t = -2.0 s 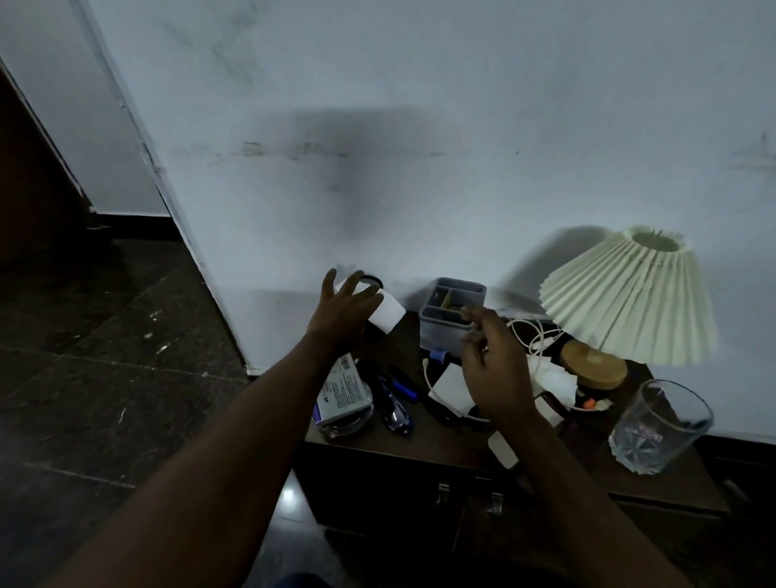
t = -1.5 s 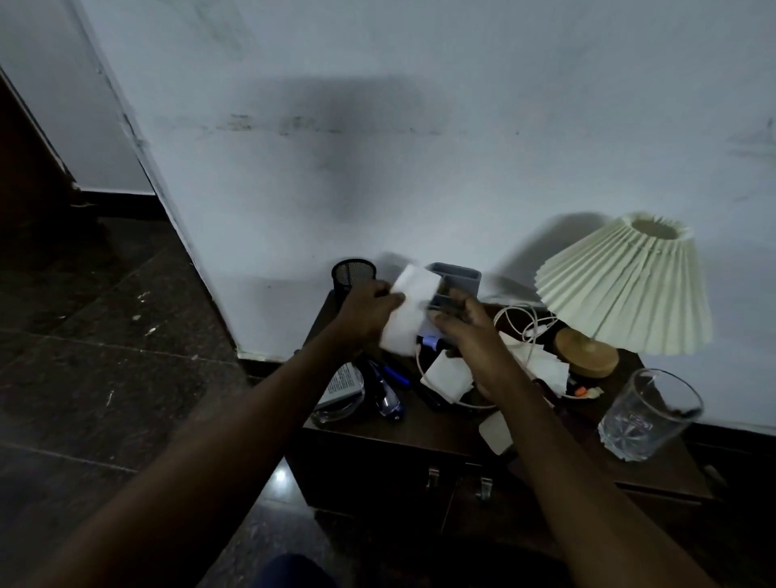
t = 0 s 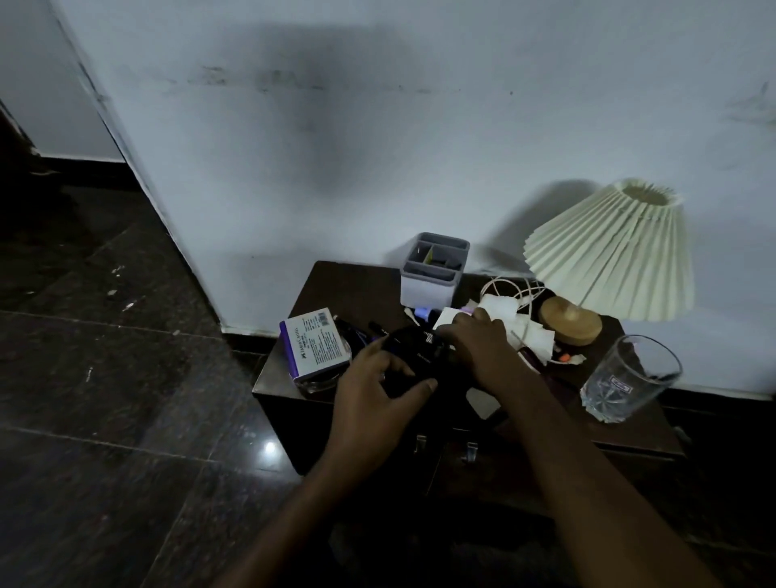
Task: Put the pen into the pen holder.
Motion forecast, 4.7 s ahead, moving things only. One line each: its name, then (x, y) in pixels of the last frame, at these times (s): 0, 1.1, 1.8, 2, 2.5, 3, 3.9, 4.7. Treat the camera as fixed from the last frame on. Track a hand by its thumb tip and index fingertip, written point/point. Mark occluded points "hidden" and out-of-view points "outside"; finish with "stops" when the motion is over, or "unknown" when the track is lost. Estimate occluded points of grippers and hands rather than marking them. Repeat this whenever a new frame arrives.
black pen: hidden hidden (443, 282) (420, 317) (414, 330) stops
left hand: (432, 383)/(413, 380) (428, 395)/(369, 318) (426, 384)/(375, 312) (413, 338)/(365, 284) (429, 358)/(394, 306) (428, 377)/(391, 316) (404, 311)/(393, 284) (388, 257)/(389, 252)
right hand: (443, 351)/(433, 335) (452, 347)/(446, 345) (457, 306)/(457, 310) (455, 300)/(449, 297) (450, 288)/(435, 285) (451, 337)/(458, 343) (450, 317)/(447, 292) (453, 339)/(449, 340)

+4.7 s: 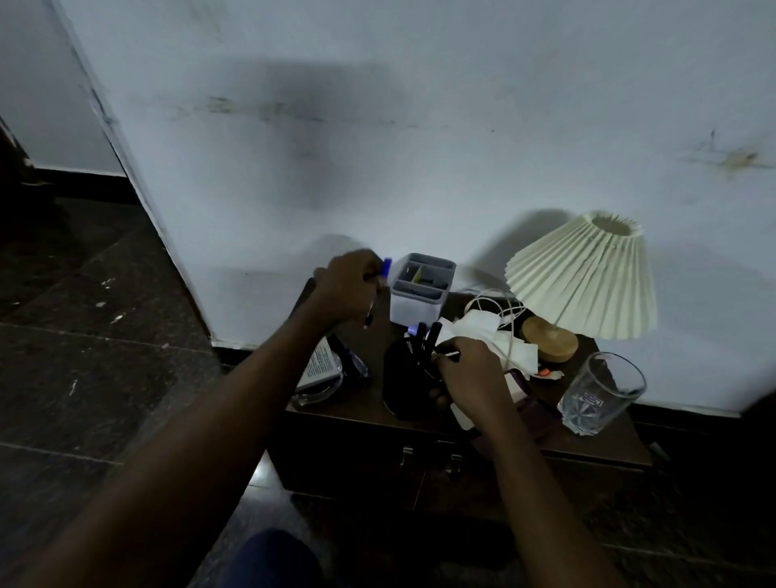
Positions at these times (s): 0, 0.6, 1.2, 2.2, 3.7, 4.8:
black mesh pen holder: (411, 376) (409, 381) (416, 364) (403, 356) (380, 370) (402, 371)
white paper napkin: (447, 332) (447, 332) (447, 332) (441, 337) (399, 342) (365, 340)
blue-capped pen: (378, 289) (415, 343) (392, 348) stops
left hand: (379, 276)/(379, 272) (416, 343)/(411, 342) (433, 395)/(415, 312) (414, 384)/(400, 287) (387, 407)/(366, 308) (413, 404)/(393, 309)
right hand: (438, 354)/(434, 355) (434, 355)/(425, 360) (451, 357)/(437, 370) (432, 357)/(449, 318) (395, 349)/(390, 338) (502, 353)/(500, 349)

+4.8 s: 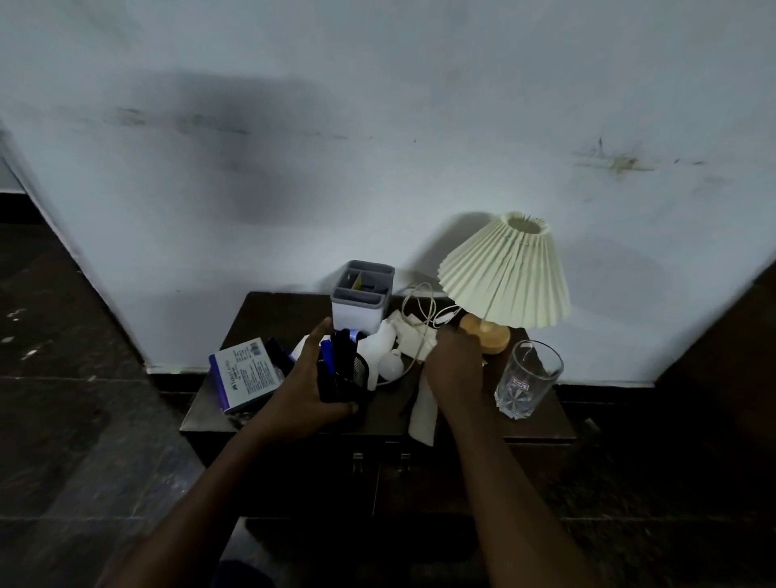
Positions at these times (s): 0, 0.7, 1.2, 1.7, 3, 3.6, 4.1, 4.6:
orange highlighter: hidden (432, 323) (360, 337) (358, 363) stops
maroon and cream case: (429, 417) (429, 417) (429, 417) (429, 417) (418, 442) (430, 419) hidden hidden
left hand: (357, 409)/(331, 317) (365, 407)/(321, 315) (336, 344)/(324, 302) (339, 343)/(341, 311) (348, 404)/(324, 310) (360, 391)/(326, 317) (414, 400)/(410, 400) (387, 403)/(385, 427)
right hand: (441, 351)/(439, 347) (444, 336)/(446, 327) (363, 350)/(361, 326) (364, 363)/(359, 346) (410, 397)/(406, 391) (415, 389)/(411, 388) (442, 384)/(432, 373) (439, 378)/(430, 365)

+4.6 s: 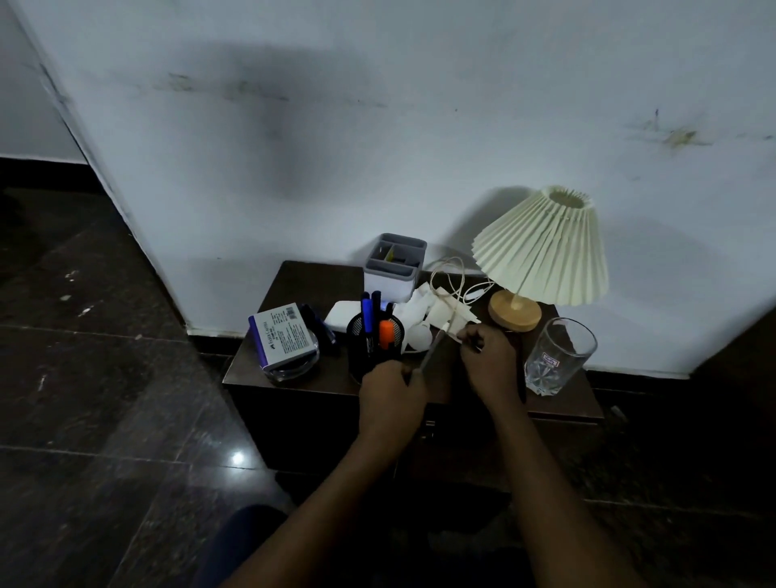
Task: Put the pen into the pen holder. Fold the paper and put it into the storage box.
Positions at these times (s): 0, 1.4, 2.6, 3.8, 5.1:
black mesh pen holder: (375, 347) (371, 342) (304, 263) stops
grey divided storage box: (394, 267) (394, 267) (394, 267) (394, 267) (369, 372)
slim white pen: (428, 355) (380, 314) (307, 237) stops
left hand: (415, 370)/(413, 392) (392, 368)/(348, 293) (311, 287)/(279, 233) (318, 282)/(312, 271) (387, 418)/(357, 367)
right hand: (466, 350)/(459, 338) (381, 307)/(376, 289) (365, 359)/(354, 351) (368, 358)/(357, 354) (407, 347)/(391, 368)

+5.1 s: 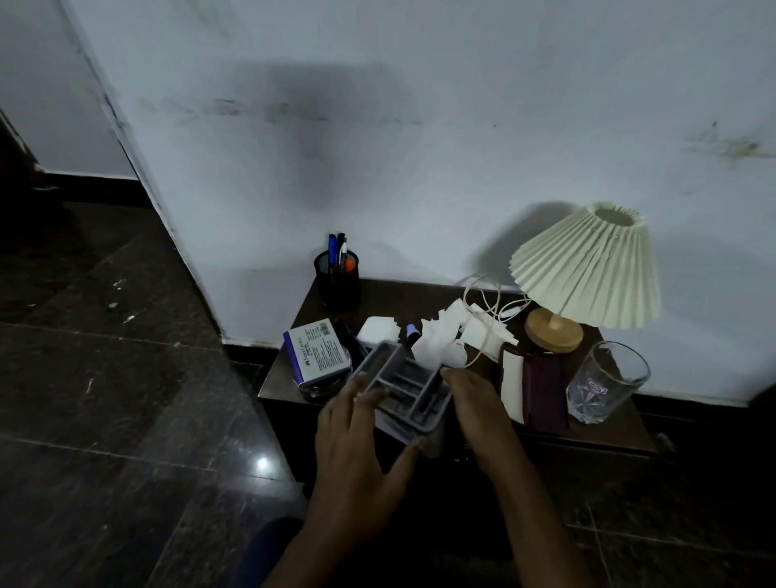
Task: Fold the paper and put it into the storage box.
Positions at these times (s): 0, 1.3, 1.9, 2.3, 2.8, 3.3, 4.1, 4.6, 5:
grey divided storage box: (404, 393) (420, 376) (414, 370) (399, 376) (407, 384) (406, 371) stops
white paper napkin: (439, 336) (458, 288) (470, 327) (460, 323) (474, 360) (473, 351) (435, 346) (401, 381) (413, 367)
left hand: (426, 445)/(394, 389) (420, 403)/(410, 378) (427, 411)/(425, 381) (359, 397)/(380, 358) (364, 370)/(368, 362) (364, 321)/(379, 315) (418, 348)/(418, 339) (389, 383)/(407, 368) (381, 361)/(389, 350)
right hand: (445, 368)/(427, 389) (473, 289)/(464, 280) (477, 329)/(469, 329) (468, 326)/(467, 325) (480, 357)/(476, 364) (481, 351)/(465, 336) (448, 338)/(456, 341) (406, 407)/(412, 387) (442, 366)/(440, 349)

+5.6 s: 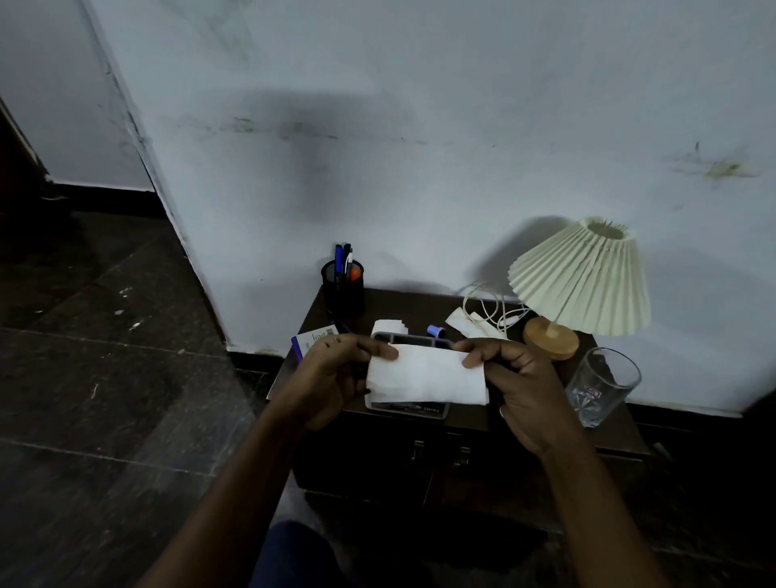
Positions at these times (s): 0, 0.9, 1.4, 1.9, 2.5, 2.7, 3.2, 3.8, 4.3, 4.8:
white paper napkin: (427, 375) (424, 371) (432, 291) (415, 309) (451, 280) (486, 296) (520, 314) (451, 348) (439, 387) (437, 358)
white paper napkin: (389, 327) (389, 327) (389, 327) (389, 327) (389, 327) (389, 327) (401, 302) (405, 286) (420, 357) (407, 371)
left hand: (375, 350)/(393, 352) (418, 354)/(426, 340) (412, 308)/(410, 292) (402, 335)/(400, 318) (361, 300)/(373, 285) (368, 296)/(370, 293) (390, 299)/(392, 287) (383, 283)/(385, 280) (396, 373)/(403, 379) (392, 373)/(378, 360)
right hand: (474, 369)/(467, 369) (440, 353)/(437, 344) (436, 297)/(434, 283) (422, 313)/(418, 302) (453, 302)/(452, 293) (489, 311)/(483, 305) (520, 335)/(515, 317) (460, 347)/(452, 353) (446, 361)/(435, 364) (428, 368)/(422, 354)

